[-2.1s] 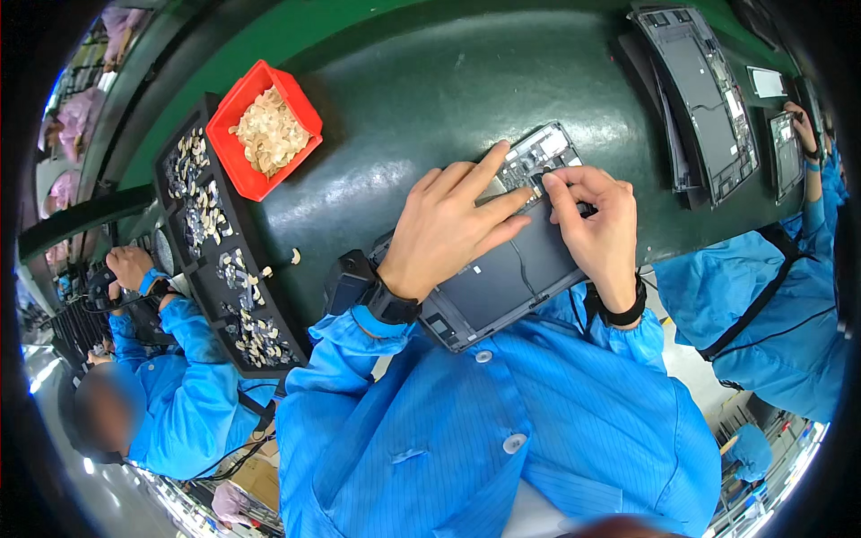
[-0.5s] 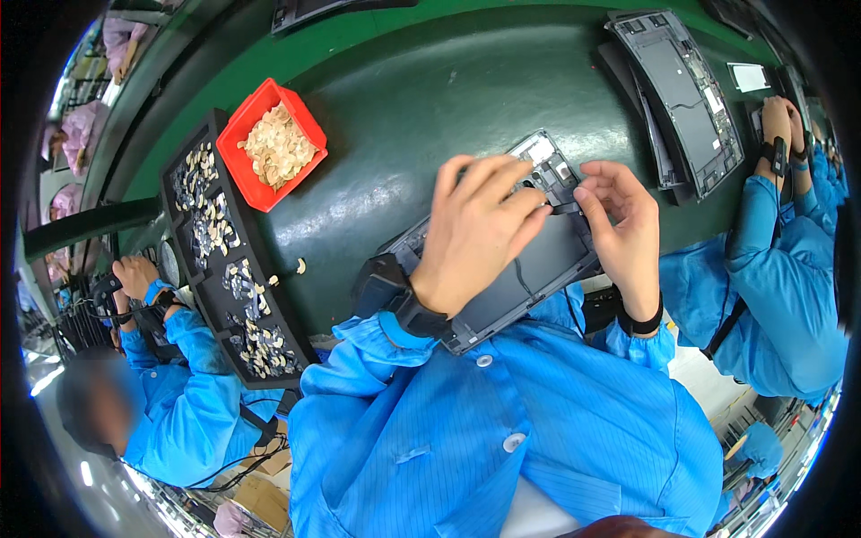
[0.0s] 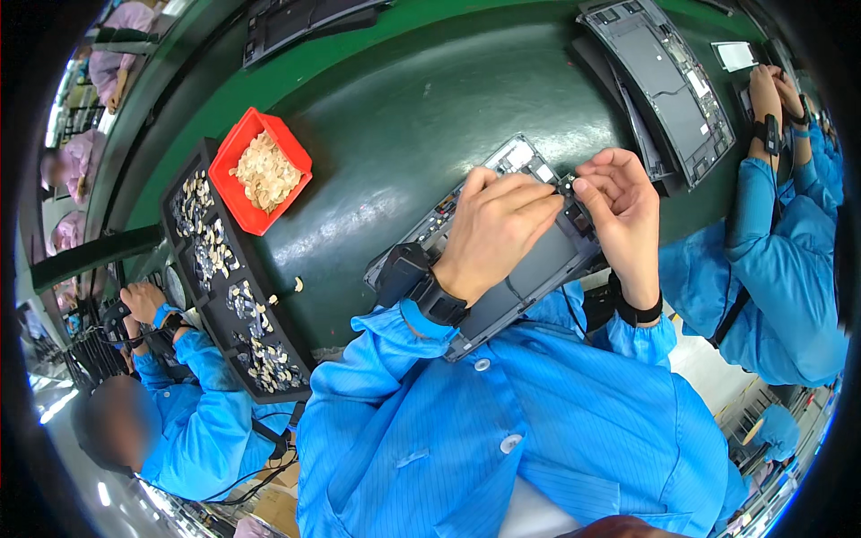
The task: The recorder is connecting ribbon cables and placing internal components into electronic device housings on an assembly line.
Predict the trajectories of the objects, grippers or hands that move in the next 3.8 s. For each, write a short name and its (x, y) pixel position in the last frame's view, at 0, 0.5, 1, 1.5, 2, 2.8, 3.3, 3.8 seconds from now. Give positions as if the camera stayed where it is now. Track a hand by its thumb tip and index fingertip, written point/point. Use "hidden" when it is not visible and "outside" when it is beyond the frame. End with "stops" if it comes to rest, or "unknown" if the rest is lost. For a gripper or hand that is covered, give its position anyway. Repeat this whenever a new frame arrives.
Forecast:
black ribbon cable: (566, 190) (563, 199) (567, 199) (566, 203) (567, 203) (539, 195) (536, 193) (529, 198)
left hand: (554, 218)/(556, 200) (553, 214)/(555, 197) (555, 221)/(556, 205) (554, 219)/(556, 207) (558, 216)/(554, 201) (500, 222)/(495, 187) (505, 195)/(508, 182) (501, 187)/(503, 182)
right hand: (578, 181)/(592, 155) (570, 187)/(569, 183) (574, 180)/(567, 182) (582, 173)/(577, 170) (572, 183)/(568, 179) (548, 219)/(548, 185) (548, 206)/(552, 193) (542, 211)/(545, 199)

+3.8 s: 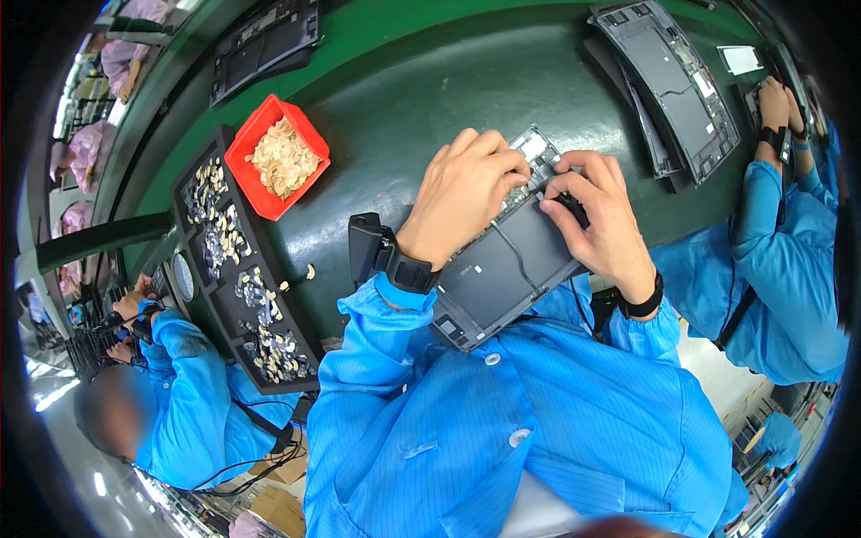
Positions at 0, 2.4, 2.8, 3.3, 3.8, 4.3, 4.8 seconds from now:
black ribbon cable: (543, 190) (577, 189) (580, 195) (578, 194) hidden hidden hidden
left hand: (517, 178)/(519, 173) (570, 205)/(568, 189) (570, 207)/(571, 194) (571, 206)/(567, 194) (570, 278)/(550, 189) (572, 281)/(565, 205) (574, 282)/(572, 207)
right hand: (556, 202)/(559, 191) (586, 199)/(588, 186) (594, 196)/(595, 185) (586, 197)/(585, 180) (574, 178)/(582, 178) (571, 182)/(571, 171) (577, 178)/(571, 180)

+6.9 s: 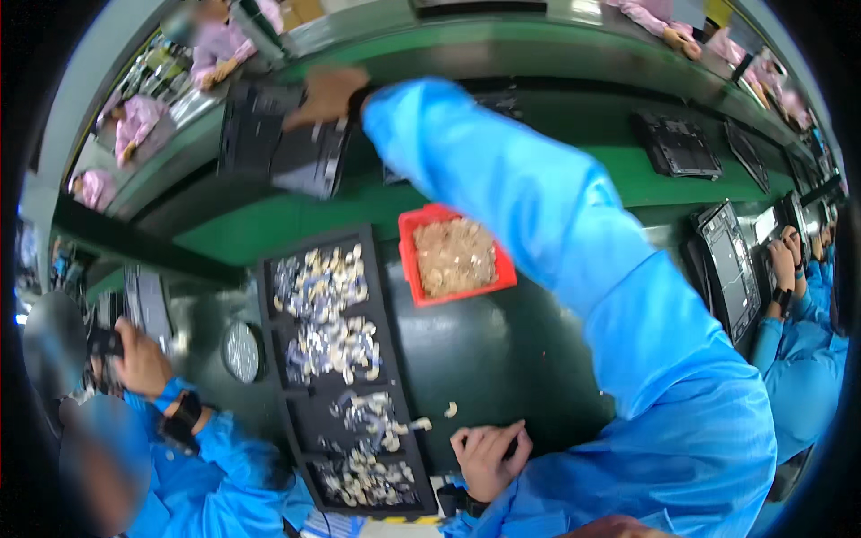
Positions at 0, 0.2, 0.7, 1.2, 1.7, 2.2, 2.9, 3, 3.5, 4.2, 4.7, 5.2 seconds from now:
gray device housing: (282, 137) (381, 94) (651, 349) (709, 381) (642, 375) (615, 346) (615, 346) (615, 346) (615, 327) stops
red plastic bin: (455, 253) (455, 253) (451, 249) (468, 288) stops
black ribbon cable: hidden hidden hidden hidden hidden hidden hidden hidden (382, 409) (361, 414) (605, 466) (578, 464)
left hand: (523, 431)/(523, 423) (523, 424)/(522, 418) (529, 295)/(508, 271) (510, 388)/(500, 366) (513, 420)/(493, 397) (492, 428)/(474, 402) (643, 515)/(666, 456) (644, 505)/(652, 455) (408, 416)/(401, 407) (365, 416)/(357, 405) (588, 474)/(603, 468) (574, 475)/(571, 467)
right hand: (291, 118)/(323, 87) (391, 61)/(416, 42) (671, 351)/(675, 334) (730, 386)/(727, 369) (690, 377)/(685, 353) (727, 397)/(719, 401) (626, 480)/(624, 483) (620, 454)/(623, 457) (605, 408)/(622, 383) (619, 438)/(610, 432) (601, 445)/(582, 449) (585, 461)/(572, 453)

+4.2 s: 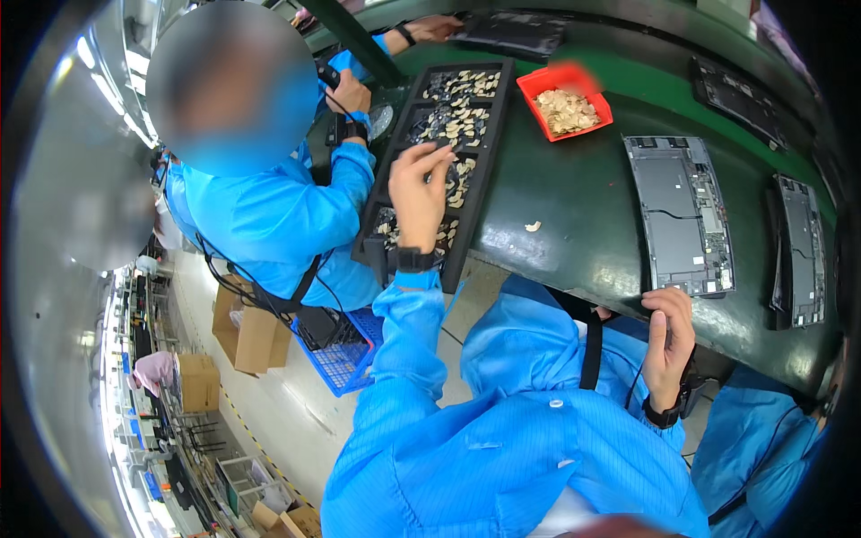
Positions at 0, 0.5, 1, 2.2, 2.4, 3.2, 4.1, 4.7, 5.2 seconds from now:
gray device housing: (679, 215) (679, 215) (679, 215) (679, 215) (679, 215) (679, 215) (660, 296) (652, 320) (652, 320)
black ribbon cable: (449, 156) (631, 339) (607, 306) (649, 217) (647, 223) (645, 182) (713, 351) (711, 317) (705, 305)
left hand: (451, 159)/(451, 148) (612, 331)/(630, 325) (599, 315)/(600, 292) (639, 224)/(646, 202) (639, 223)/(645, 204) (647, 209)/(641, 212) (621, 277)/(594, 231) (682, 306)/(705, 298) (675, 306)/(693, 300)
right hand: (657, 310)/(650, 303) (636, 310)/(616, 311) (615, 314)/(605, 295) (649, 229)/(641, 218) (651, 236)/(645, 221) (658, 226)/(654, 206) (711, 357)/(712, 349) (715, 324)/(714, 321) (707, 309)/(709, 306)

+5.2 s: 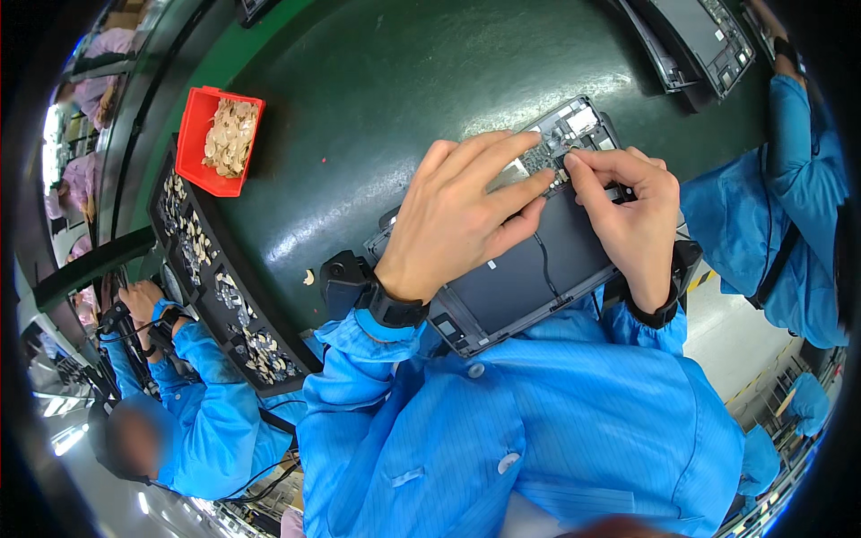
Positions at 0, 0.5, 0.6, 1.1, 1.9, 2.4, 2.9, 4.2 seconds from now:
gray device housing: (511, 231) (511, 231) (511, 231) (511, 231) (522, 232) (528, 224) (529, 223) (524, 217)
black ribbon cable: (568, 164) (569, 166) (568, 166) (565, 166) (611, 187) (623, 201) (627, 203) (625, 191)
left hand: (524, 204)/(543, 180) (525, 205)/(544, 181) (524, 205)/(543, 181) (527, 202)/(546, 180) (583, 203)/(587, 173) (593, 213)/(611, 187) (606, 213)/(618, 191) (619, 212)/(613, 181)
right hand: (575, 167)/(575, 160) (574, 171)/(573, 161) (573, 170)/(573, 163) (570, 170)/(570, 165) (627, 160)/(633, 133) (621, 228)/(619, 186) (660, 171)/(657, 154) (632, 186)/(624, 172)

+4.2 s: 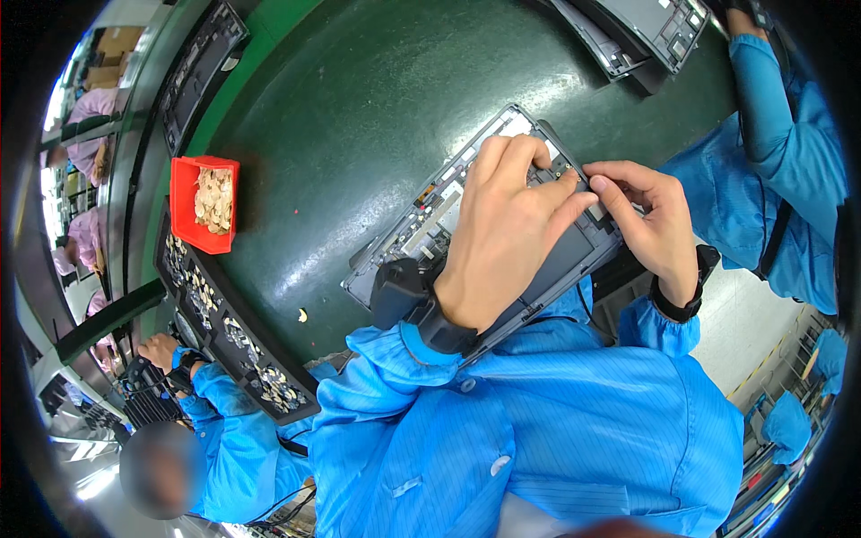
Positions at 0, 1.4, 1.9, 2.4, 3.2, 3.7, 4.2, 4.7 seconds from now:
gray device housing: (484, 235) (120, 203) (124, 261) stops
stacked gray device housings: (200, 75) (200, 75) (221, 66) (192, 64) (437, 116) (352, 202) stops
black ribbon cable: hidden hidden hidden hidden (247, 318) (302, 301) (326, 280) (331, 296)
left hand: (581, 214)/(570, 184) (370, 273)/(352, 265) (368, 272)/(345, 261) (362, 272)/(341, 266) (249, 315)/(240, 315) (313, 326)/(297, 332) (335, 304)/(299, 295) (322, 312)/(303, 294)
right hand: (595, 184)/(586, 170) (148, 121)/(145, 109) (220, 51)/(244, 20) (211, 17)/(190, 23) (509, 65)/(509, 22) (323, 289)/(313, 274) (343, 279)/(327, 257) (340, 280)/(330, 280)

